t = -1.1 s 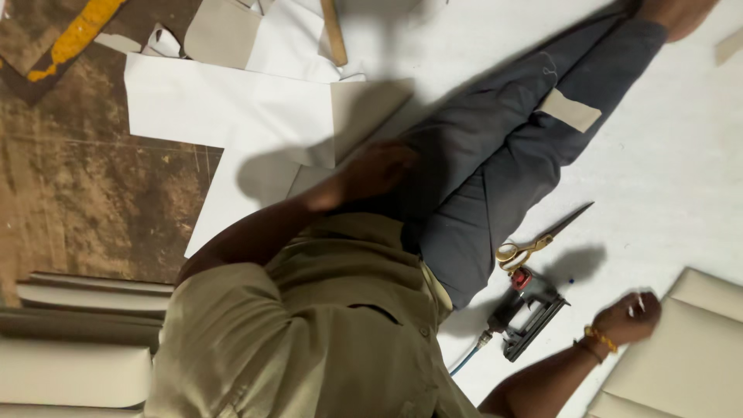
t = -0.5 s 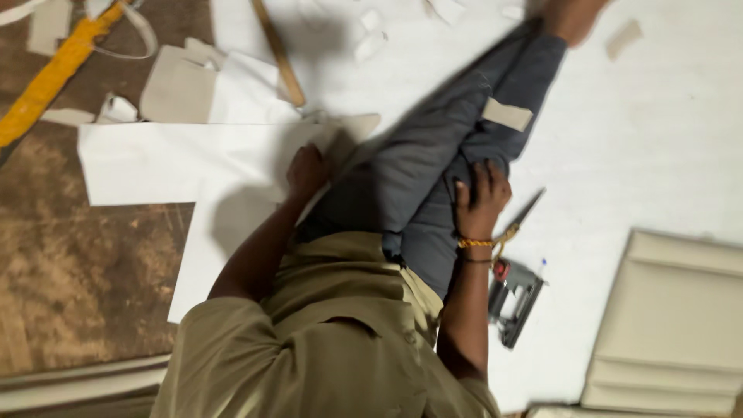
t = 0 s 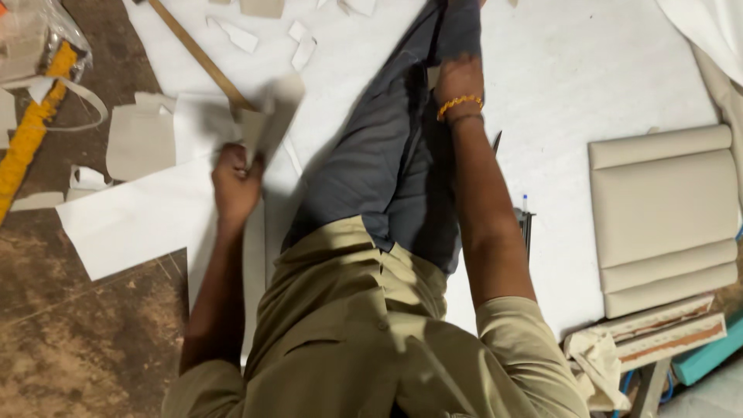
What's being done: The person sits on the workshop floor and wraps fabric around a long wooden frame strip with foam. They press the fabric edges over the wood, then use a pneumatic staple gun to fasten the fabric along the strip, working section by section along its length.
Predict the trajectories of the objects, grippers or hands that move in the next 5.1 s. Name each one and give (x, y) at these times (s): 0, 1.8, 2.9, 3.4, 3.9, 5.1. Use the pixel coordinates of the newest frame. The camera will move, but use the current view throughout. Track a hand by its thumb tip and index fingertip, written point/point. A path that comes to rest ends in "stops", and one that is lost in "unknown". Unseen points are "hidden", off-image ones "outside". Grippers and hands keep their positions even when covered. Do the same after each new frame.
long white and beige fabric strip: (273, 118) (387, 17) (387, 73) (389, 65) (394, 60) (439, 74)
left hand: (261, 153)/(247, 157) (326, 37)/(324, 28) (333, 119)/(332, 92) (336, 126)/(332, 97) (341, 124)/(334, 97) (356, 108)/(344, 77)

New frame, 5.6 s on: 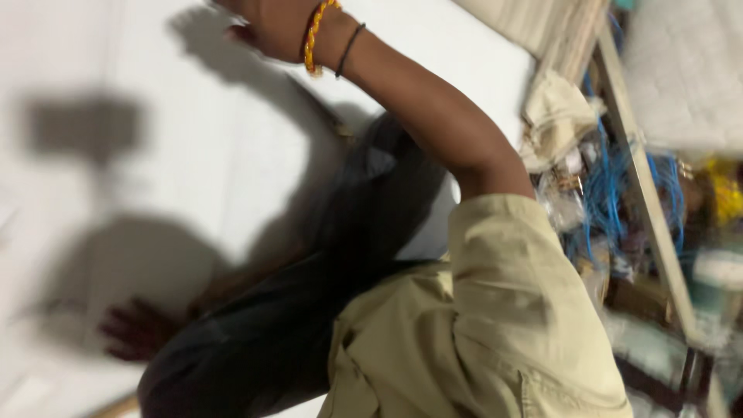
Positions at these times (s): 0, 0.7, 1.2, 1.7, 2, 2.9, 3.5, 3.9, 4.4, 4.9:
pneumatic staple gun: (401, 108) (402, 124) (393, 120) stops
crumpled cream cloth: (557, 118) (557, 118) (557, 118) (553, 108) (513, 212) (511, 171) stops
fabric-wrapped wooden strip: (563, 41) (563, 41) (563, 41) (563, 41) (563, 41) (543, 16) outside stops
fabric-wrapped wooden strip: (586, 46) (586, 46) (586, 46) (586, 46) (586, 46) (586, 46) (586, 46) (556, 31) outside outside
left hand: (190, 297)/(130, 295) (92, 256)/(44, 238) (228, 242)/(205, 218) (180, 240)/(155, 238) (179, 245)/(155, 245) (189, 247)/(162, 242) (175, 243)/(151, 238) (170, 244)/(149, 238) (165, 239)/(145, 232) (145, 229)/(129, 219)
right hand: (259, 42)/(259, 13) (417, 171)/(426, 155) (427, 139)/(436, 122) (522, 133)/(520, 131) (485, 163)/(484, 172) (490, 26)/(521, 35) outside (501, 69)/(543, 56) (496, 1)/outside unknown

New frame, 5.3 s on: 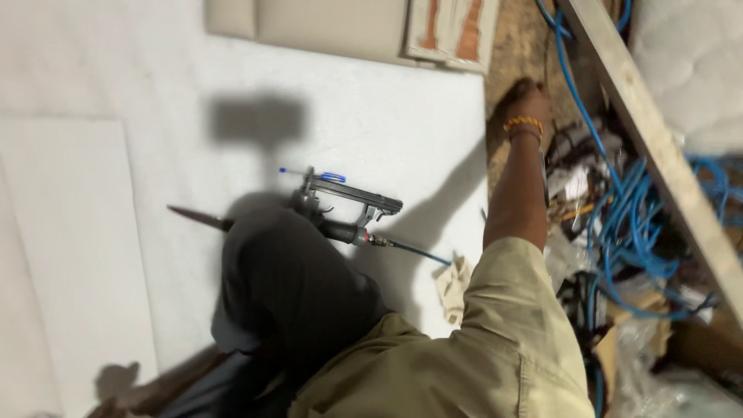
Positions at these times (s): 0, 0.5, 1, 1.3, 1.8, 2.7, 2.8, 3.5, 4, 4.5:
pneumatic staple gun: (346, 209) (346, 209) (346, 209) (346, 201) (354, 205) (370, 226) stops
left hand: (134, 385)/(126, 369) (118, 407)/(111, 390) (206, 332)/(196, 316) (342, 318)/(336, 295) (382, 258)/(380, 237) (385, 235)/(384, 227) (383, 235)/(383, 227) (369, 228)/(383, 236) (362, 229)/(383, 229) (363, 227)/(380, 236)
right hand: (524, 87)/(522, 77) (557, 71)/(569, 62) (404, 159)/(400, 155) (369, 203)/(376, 178) (378, 215)/(387, 201) (416, 271)/(410, 279) (413, 271)/(408, 279) (394, 285)/(402, 289) (386, 298)/(385, 289) (399, 320)/(394, 300)

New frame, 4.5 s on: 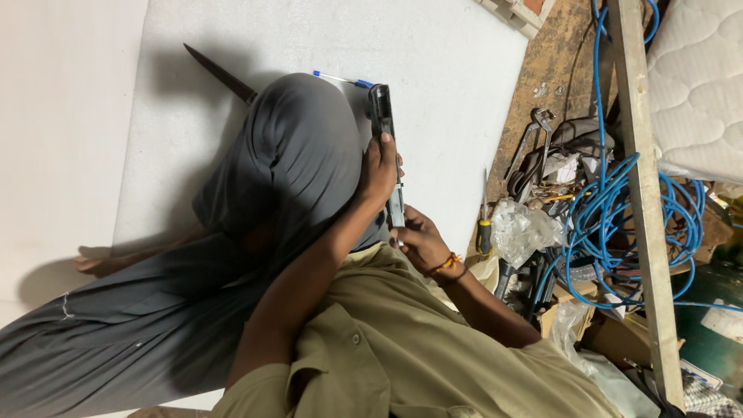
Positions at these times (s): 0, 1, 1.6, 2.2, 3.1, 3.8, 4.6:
pneumatic staple gun: (383, 137) (385, 132) (383, 129) (384, 129) (385, 130) (396, 130) (438, 98)
strip of staples: hidden (434, 123) (405, 116) hidden hidden hidden hidden
left hand: (387, 132)/(396, 150) (402, 169)/(398, 127) (400, 172)/(397, 124) (399, 171)/(395, 129) (403, 156)/(399, 139) (414, 159)/(407, 145) (417, 155)/(398, 120)
right hand: (393, 234)/(391, 217) (433, 123)/(433, 103) (399, 121)/(405, 103) (398, 128)/(407, 98) (383, 116)/(402, 58) (396, 82)/(408, 76) (449, 105)/(439, 120)

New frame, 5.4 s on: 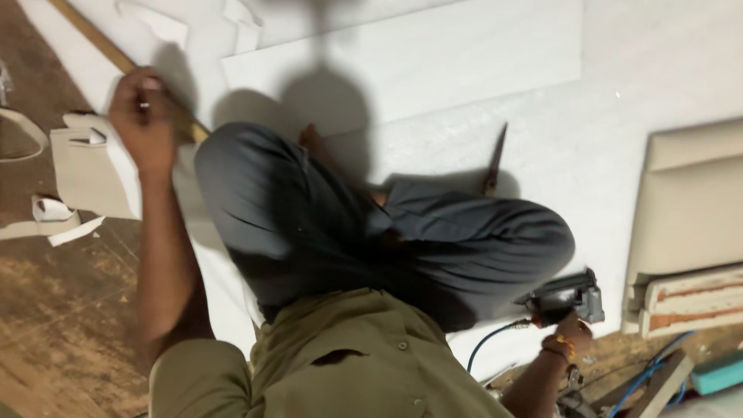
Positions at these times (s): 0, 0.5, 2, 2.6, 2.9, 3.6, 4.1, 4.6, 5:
pneumatic staple gun: (564, 300) (549, 296) stops
left hand: (159, 80)/(158, 69) (214, 140)/(203, 127) (182, 224)/(172, 219) (162, 334)/(144, 343) (167, 286)/(168, 285) (352, 223)/(355, 202) (364, 224)/(367, 207) (364, 216)/(365, 200) (369, 217)/(369, 203)
right hand: (582, 303)/(572, 312) (585, 160)/(594, 159) (475, 160)/(490, 154) (446, 168)/(470, 164) (465, 181)/(487, 178) (553, 128)/(582, 120) (679, 139)/(677, 124) (577, 127)/(598, 123) (590, 121)/(619, 121)

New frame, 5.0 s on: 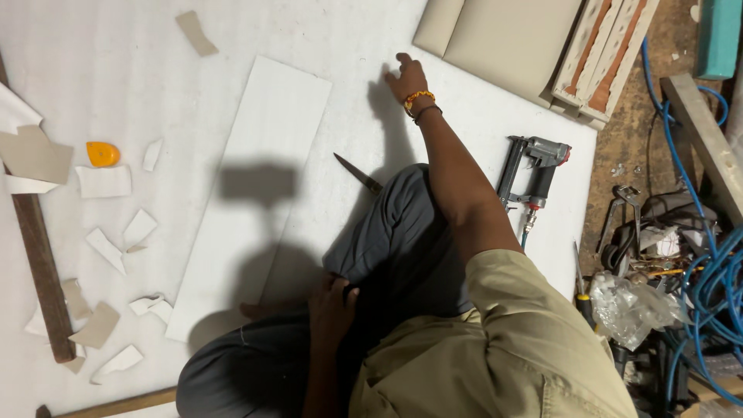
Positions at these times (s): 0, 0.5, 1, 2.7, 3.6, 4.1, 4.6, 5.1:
long wooden board with green foam: hidden hidden hidden hidden (229, 137) (244, 205) (256, 205) (256, 203)
left hand: (356, 290)/(345, 282) (356, 289)/(345, 282) (355, 287)/(346, 282) (363, 276)/(351, 275) (100, 334)/(108, 307) (197, 319)/(201, 325) (216, 317)/(219, 318) (220, 316)/(221, 321)
right hand: (381, 70)/(395, 46) (375, 72)/(387, 52) (401, 44)/(397, 55) unknown

